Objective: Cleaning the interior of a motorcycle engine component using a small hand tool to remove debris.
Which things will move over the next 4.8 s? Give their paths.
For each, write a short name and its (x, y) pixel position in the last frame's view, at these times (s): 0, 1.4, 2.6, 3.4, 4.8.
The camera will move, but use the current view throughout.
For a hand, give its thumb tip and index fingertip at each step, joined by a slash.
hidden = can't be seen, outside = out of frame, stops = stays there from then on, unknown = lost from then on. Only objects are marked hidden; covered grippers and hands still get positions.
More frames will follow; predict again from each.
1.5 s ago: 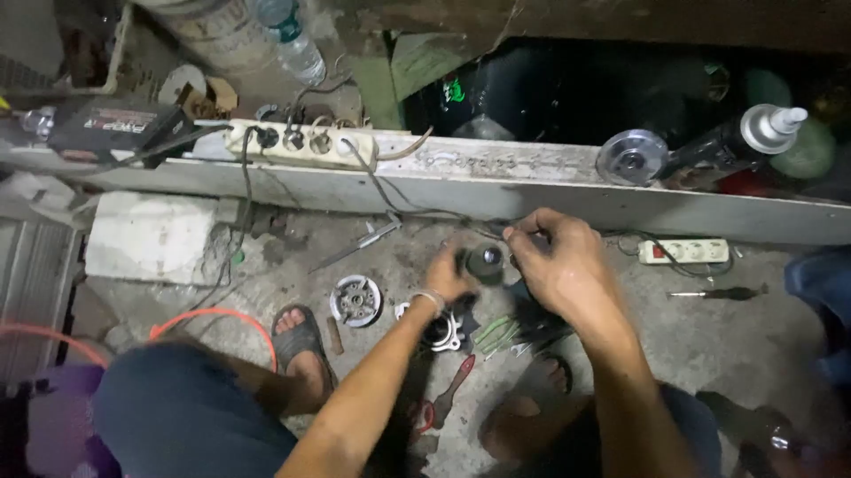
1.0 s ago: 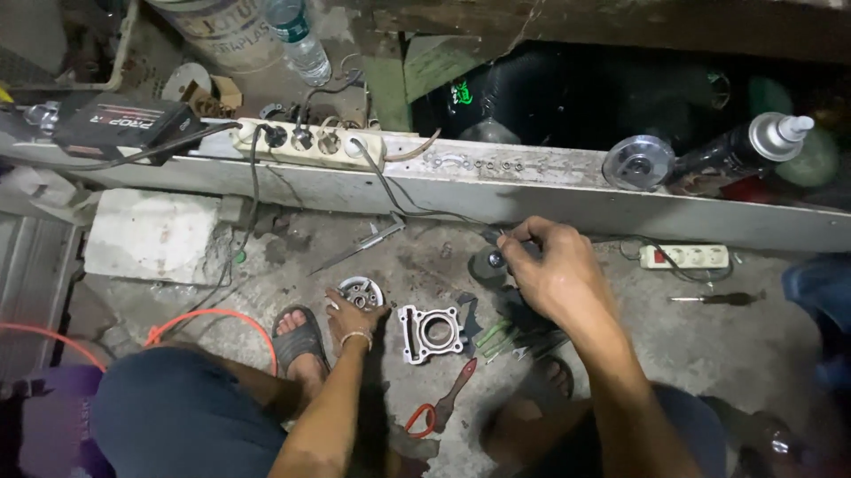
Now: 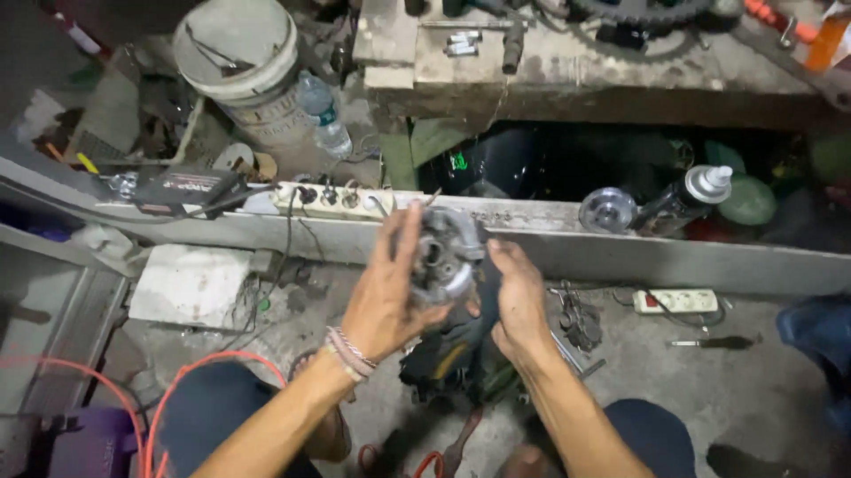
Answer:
round silver metal hub with lugs: (443, 255) (249, 139) (288, 176) (289, 176) (323, 184)
small dark piece of sandpaper: (488, 289) (460, 293) (442, 297) (450, 291) (453, 290)
left hand: (444, 312)/(416, 204) (349, 234)/(377, 199) (393, 250)/(409, 216) (386, 240)/(411, 216) (392, 253)/(412, 211)
right hand: (490, 243)/(482, 250) (440, 290)/(444, 292) (424, 288)/(427, 282) (432, 286)/(444, 288) (434, 289)/(442, 289)

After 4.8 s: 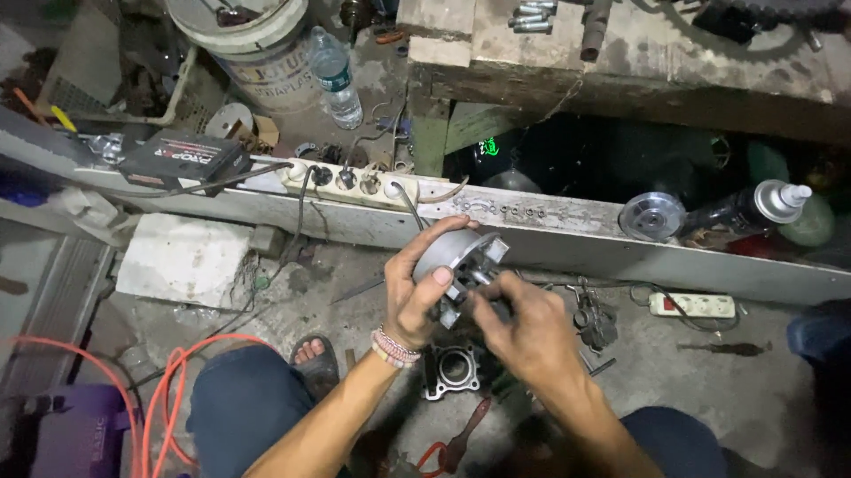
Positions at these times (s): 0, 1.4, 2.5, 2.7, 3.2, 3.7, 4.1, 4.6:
round silver metal hub with lugs: (459, 272) (442, 259) (444, 268) (442, 268) (441, 265) (435, 259) (449, 275) (463, 334)
small dark piece of sandpaper: (495, 305) (526, 298) (491, 318) (490, 319) (475, 316) (486, 286) (515, 289) (498, 284)
left hand: (446, 277)/(465, 222) (411, 258)/(441, 201) (419, 285)/(449, 216) (418, 285)/(448, 214) (414, 276)/(442, 208) (404, 262)/(436, 202) (442, 248)/(458, 224) (501, 295)/(501, 283)
right hand: (474, 303)/(482, 303) (507, 298)/(516, 287) (468, 315)/(463, 301) (468, 317)/(461, 300) (472, 294)/(461, 314) (476, 295)/(469, 289) (516, 264)/(503, 266) (503, 275)/(498, 271)

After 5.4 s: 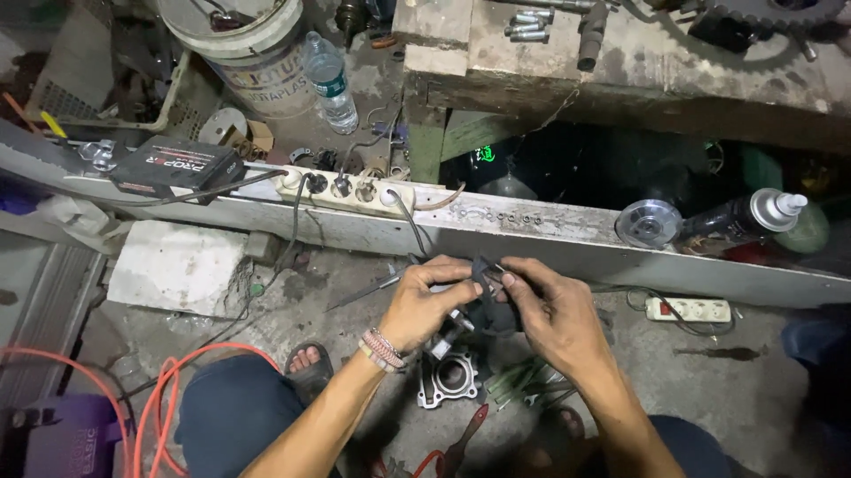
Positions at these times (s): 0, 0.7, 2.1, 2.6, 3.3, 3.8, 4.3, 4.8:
round silver metal hub with lugs: (449, 329) (451, 300) (463, 338) (449, 307) (443, 317) (441, 322) (445, 331) (444, 334)
small dark piece of sandpaper: (491, 292) (486, 279) (483, 276) (481, 277) (468, 280) (468, 282) (473, 283) (472, 290)
left hand: (480, 288)/(484, 276) (479, 289)/(482, 274) (485, 298)/(487, 290) (480, 292)/(482, 289) (459, 260)/(465, 258) (464, 275)/(462, 265) (471, 276)/(468, 267) (470, 286)/(472, 273)
right hand: (505, 279)/(490, 270) (505, 278)/(498, 258) (493, 283)/(477, 266) (484, 282)/(475, 252) (485, 291)/(474, 275) (484, 285)/(471, 271) (481, 287)/(476, 277) (481, 290)/(477, 285)

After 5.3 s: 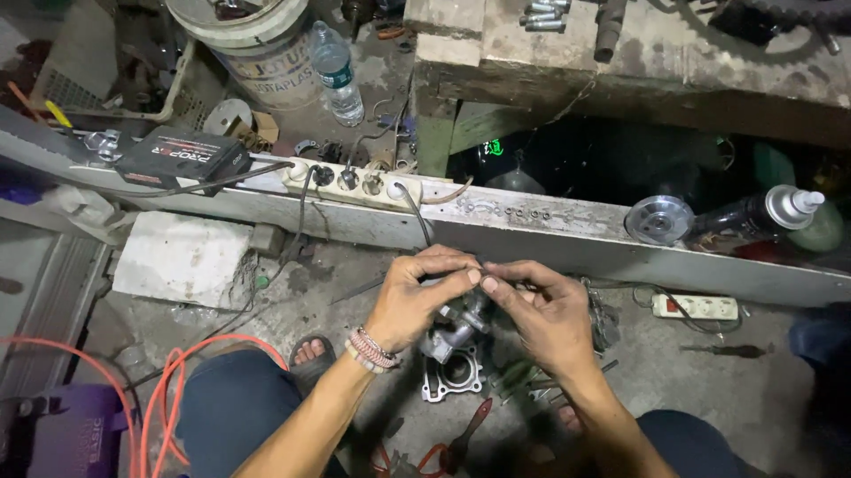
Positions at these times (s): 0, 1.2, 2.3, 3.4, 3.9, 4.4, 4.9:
round silver metal hub with lugs: (455, 327) (411, 263) (447, 284) (440, 287) (447, 288) (438, 284) (448, 291)
small dark piece of sandpaper: (481, 276) (472, 262) (476, 289) (458, 287) (468, 290) (473, 298) (467, 293)
left hand: (481, 277)/(481, 264) (362, 236)/(407, 214) (432, 256)/(455, 233) (415, 248)/(440, 245) (423, 243)/(444, 242) (411, 240)/(431, 238) (426, 244)/(449, 243)
right hand: (483, 279)/(488, 271) (486, 269)/(483, 256) (479, 284)/(518, 250) (461, 294)/(491, 272) (472, 295)/(503, 268) (477, 306)/(508, 275) (476, 304)/(505, 275)

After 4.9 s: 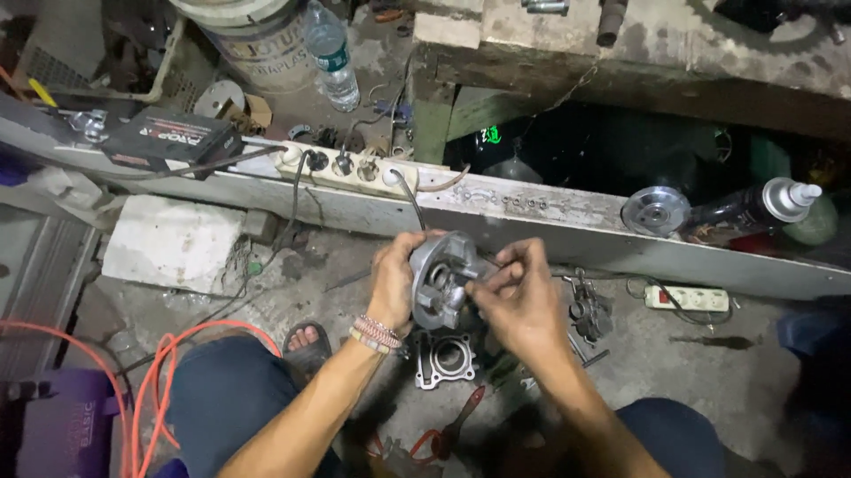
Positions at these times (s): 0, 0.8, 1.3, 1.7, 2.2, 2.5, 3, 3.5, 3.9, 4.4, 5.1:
round silver metal hub with lugs: (443, 279) (445, 267) (451, 271) (451, 276) (447, 276) (446, 267) (445, 269) (461, 275) stops
left hand: (422, 232)/(445, 232) (422, 238)/(439, 236) (433, 230)/(456, 239) (440, 241)/(464, 246) (433, 238)/(460, 240) (427, 238)/(473, 220) (416, 235)/(464, 211) (448, 246)/(475, 226) (451, 243)/(476, 227) (447, 244)/(475, 225) (437, 241)/(464, 231)
right hand: (471, 293)/(501, 264) (484, 289)/(514, 255) (468, 296)/(502, 270) (467, 293)/(495, 279) (466, 307)/(493, 288) (479, 286)/(515, 263) (468, 288)/(497, 265) (476, 294)/(497, 281) stops

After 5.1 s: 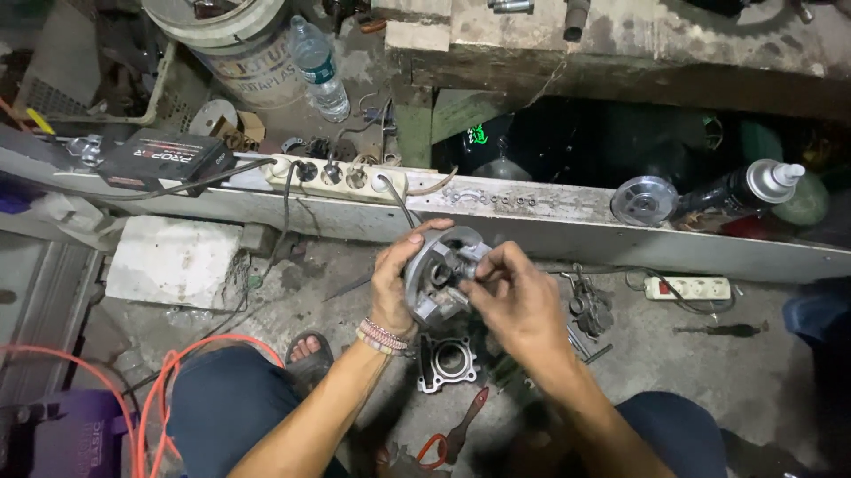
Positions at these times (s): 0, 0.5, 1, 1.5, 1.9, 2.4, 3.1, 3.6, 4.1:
round silver metal hub with lugs: (443, 275) (427, 263) (446, 279) (444, 278) (430, 265) (446, 276) (442, 274) (445, 274) (435, 267)
small dark piece of sandpaper: (460, 276) (479, 277) (459, 285) (457, 285) (474, 270) (466, 281) (462, 271) (466, 269) (490, 264)
left hand: (422, 241)/(449, 230) (385, 237)/(398, 234) (433, 249)/(460, 230) (430, 248)/(458, 230) (393, 236)/(403, 241) (443, 264)/(431, 259) (437, 264)/(424, 252) (445, 269)/(426, 255) (431, 262)/(410, 252)
right hand: (463, 294)/(480, 278) (482, 281)/(504, 261) (459, 299)/(477, 290) (457, 296)/(473, 289) (483, 278)/(499, 278) (474, 294)/(482, 289) (466, 290)/(477, 288) (473, 285)/(482, 286) (498, 270)/(515, 255)

